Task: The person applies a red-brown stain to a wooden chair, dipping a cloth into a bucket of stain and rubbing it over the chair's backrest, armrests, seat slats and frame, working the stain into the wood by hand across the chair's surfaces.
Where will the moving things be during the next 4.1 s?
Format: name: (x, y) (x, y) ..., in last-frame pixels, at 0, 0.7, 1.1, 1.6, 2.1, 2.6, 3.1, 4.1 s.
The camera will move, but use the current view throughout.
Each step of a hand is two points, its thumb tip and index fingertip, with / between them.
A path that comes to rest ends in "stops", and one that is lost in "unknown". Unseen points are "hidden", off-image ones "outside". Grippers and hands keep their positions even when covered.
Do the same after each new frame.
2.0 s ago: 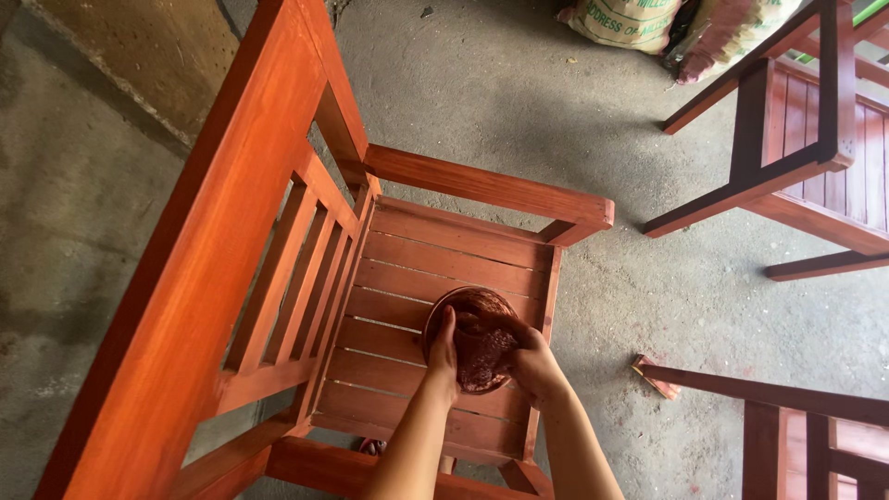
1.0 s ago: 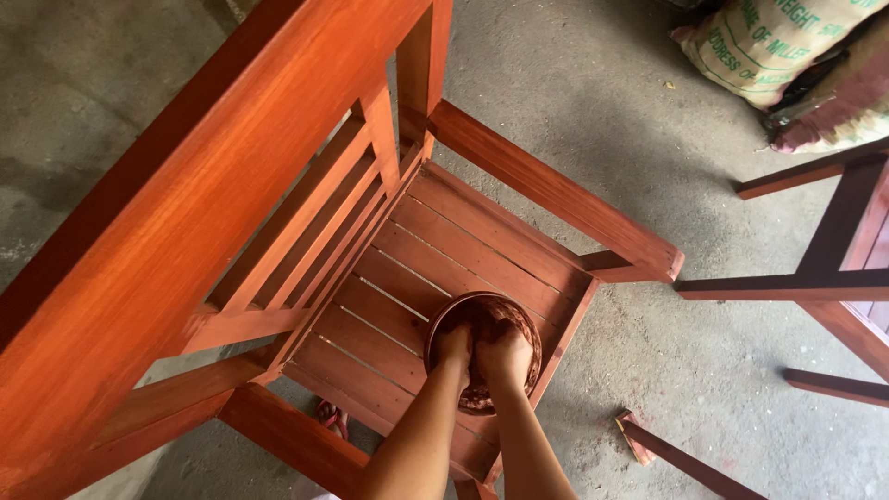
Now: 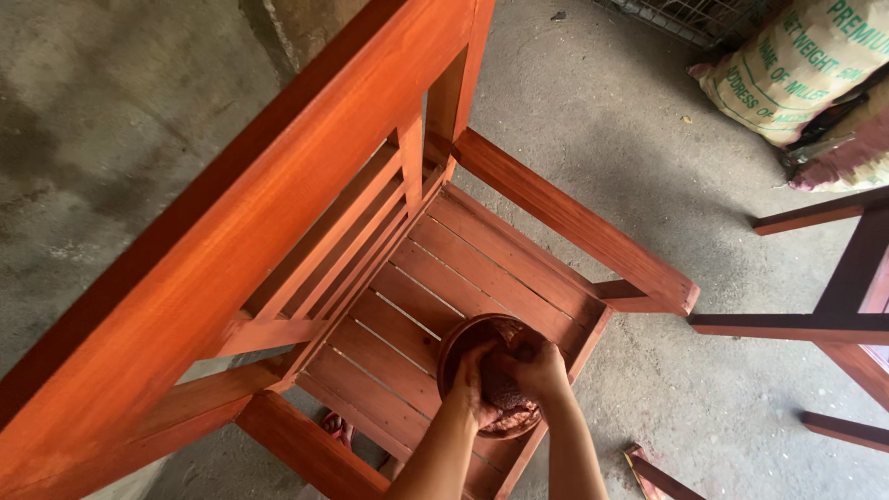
stain-soaked red-brown cloth: (500, 369) (496, 368) (497, 361) (498, 368) (498, 369) (501, 367) (504, 372) (491, 392)
left hand: (493, 335)/(515, 341) (480, 343)/(504, 339) (480, 343)/(511, 353) (497, 346)/(525, 357) (477, 350)/(508, 344) (491, 347)/(524, 355) (492, 344)/(513, 350) (506, 363)/(503, 340)
right hand: (496, 358)/(509, 348) (492, 359)/(497, 351) (491, 362)/(491, 352) (494, 367)/(511, 335) (487, 353)/(508, 348) (485, 370)/(492, 352) (494, 373)/(498, 361) (514, 424)/(515, 386)

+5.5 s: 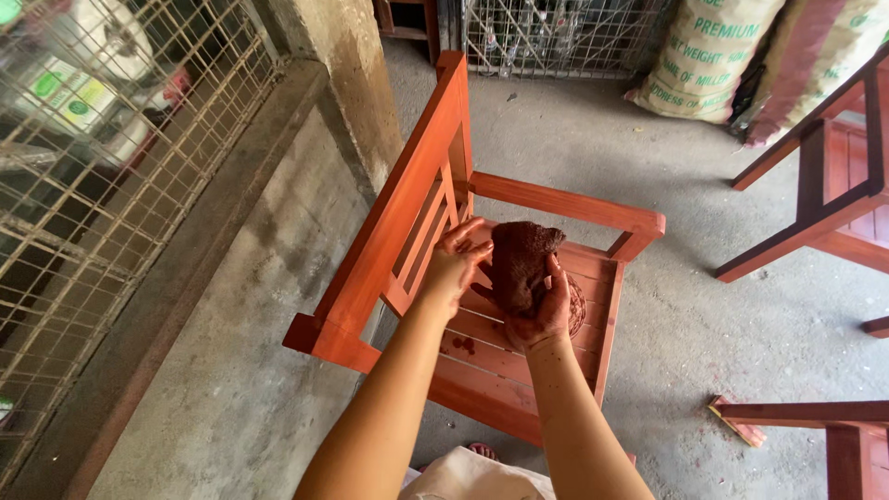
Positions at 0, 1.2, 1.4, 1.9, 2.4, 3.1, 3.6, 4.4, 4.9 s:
stain-soaked red-brown cloth: (521, 264) (412, 339) (418, 348) (429, 350) (412, 300) (466, 177) (453, 200) (463, 244) (422, 305)
left hand: (490, 250)/(482, 221) (365, 363)/(369, 363) (365, 373)/(365, 372) (377, 362)/(368, 360) (365, 369)/(364, 366) (367, 366)/(370, 381) (368, 343)/(369, 349) (375, 350)/(377, 353) (367, 380)/(368, 378)
right hand: (553, 259)/(524, 246) (410, 329)/(426, 320) (419, 333)/(433, 326) (433, 333)/(445, 331) (406, 308)/(423, 289) (462, 177)/(474, 167) (453, 200)/(467, 190) (466, 239)/(476, 231) (418, 304)/(428, 290)

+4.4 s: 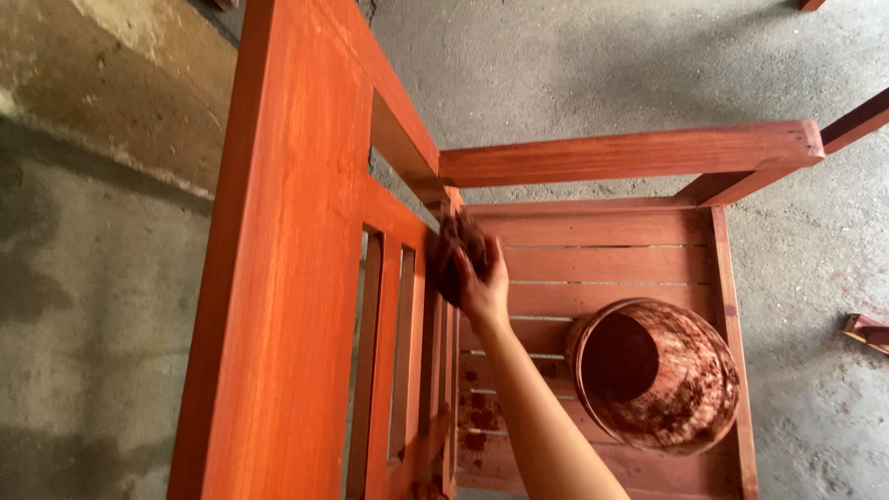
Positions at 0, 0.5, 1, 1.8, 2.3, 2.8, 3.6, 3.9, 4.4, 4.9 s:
stain-soaked red-brown cloth: (456, 256) (426, 402) (472, 330) (456, 439) (478, 231) (469, 228) (463, 433) (454, 486) (466, 345) (463, 473)
left hand: (384, 451)/(391, 434) outside/(391, 477) (398, 498)/(401, 478) outside/(403, 486) (398, 480)/(405, 471) unknown
right hand: (457, 248)/(468, 227) (418, 402)/(428, 371) (466, 316)/(472, 291) (452, 446)/(447, 412) (483, 218)/(495, 206) (465, 233)/(470, 203) (458, 432)/(458, 408) outside/(457, 486) (469, 342)/(470, 335) (444, 473)/(444, 470)

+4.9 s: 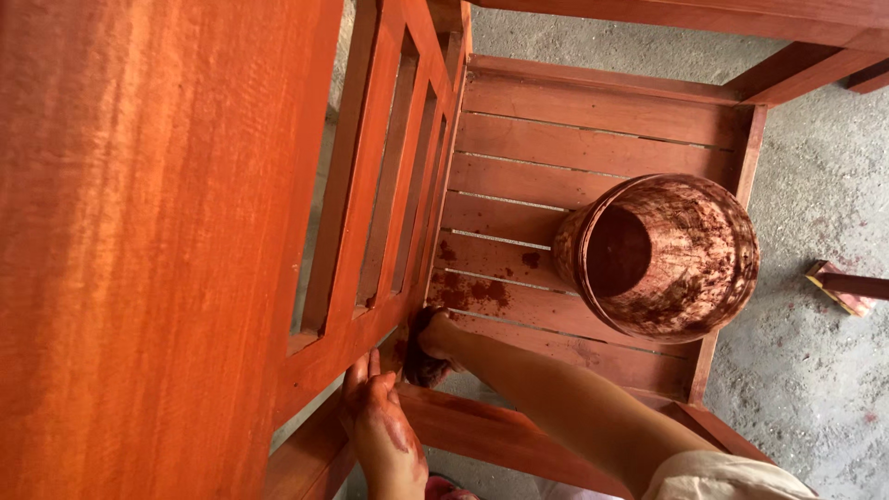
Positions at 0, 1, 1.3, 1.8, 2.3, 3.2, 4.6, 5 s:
stain-soaked red-brown cloth: (424, 350) (444, 238) (453, 307) (552, 371) (854, 496) outside outside (431, 53)
left hand: (384, 376)/(364, 338) (402, 367)/(361, 349) (425, 371)/(389, 335) (485, 367)/(524, 356) (636, 415)/(759, 443) (881, 93)/(810, 79) (424, 108)/(409, 91) (244, 137)/(290, 158)
right hand: (405, 348)/(404, 346) (450, 229)/(466, 196) (465, 293)/(461, 264) (590, 403)/(603, 342) outside outside outside unknown

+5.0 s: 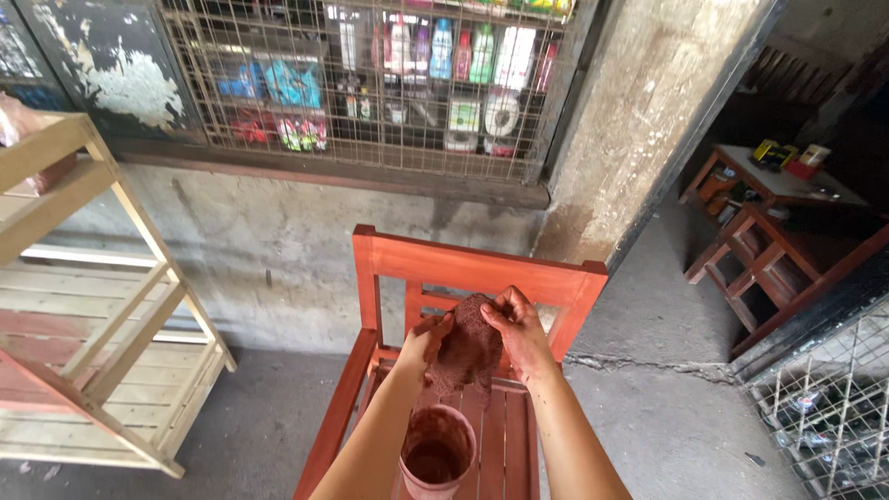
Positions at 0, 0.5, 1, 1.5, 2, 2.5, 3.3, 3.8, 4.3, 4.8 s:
stain-soaked red-brown cloth: (465, 344) (463, 347) (451, 330) (443, 351) (450, 366) (459, 335) (447, 354) (430, 353) (439, 362) (463, 345)
left hand: (449, 313)/(449, 324) (443, 294)/(436, 298) (449, 293)/(447, 294) (444, 302)/(459, 296) (442, 321)/(445, 322) (456, 314)/(462, 298) (456, 306)/(456, 278) (439, 288)/(437, 266) (433, 301)/(431, 290) (469, 403)/(462, 356)
right hand: (485, 307)/(498, 313) (497, 318)/(506, 321) (477, 308)/(469, 304) (467, 293)/(462, 289) (483, 314)/(476, 311) (470, 343)/(473, 307) (473, 335)/(479, 314) (436, 351)/(444, 349) (460, 308)/(451, 290) (472, 339)/(486, 313)

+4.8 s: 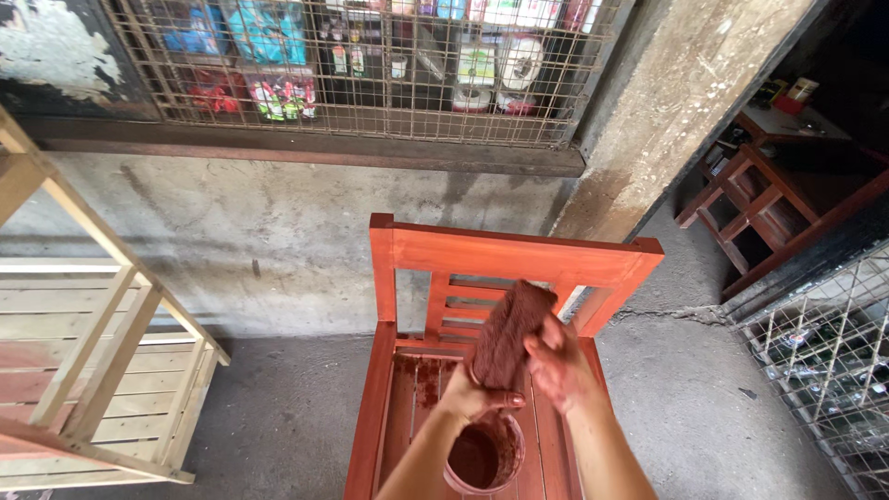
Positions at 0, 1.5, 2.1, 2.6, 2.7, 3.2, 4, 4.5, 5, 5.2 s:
stain-soaked red-brown cloth: (507, 337) (514, 348) (430, 371) (519, 359) (515, 357) (510, 356) (435, 366) (438, 362) (510, 367) (524, 364)
left hand: (520, 400)/(500, 345) (525, 373)/(513, 354) (444, 394)/(433, 379) (526, 380)/(515, 360) (525, 380)/(516, 362) (514, 377)/(501, 355) (444, 390)/(431, 370) (452, 384)/(440, 369) (520, 389)/(511, 368) (534, 390)/(518, 366)
right hand: (526, 336)/(530, 301) (531, 330)/(541, 323) (447, 337)/(448, 321) (525, 335)/(542, 331) (526, 335)/(544, 334) (520, 329)/(535, 326) (441, 345)/(448, 333) (446, 341)/(454, 331) (519, 349)/(534, 340) (537, 347)/(549, 334)

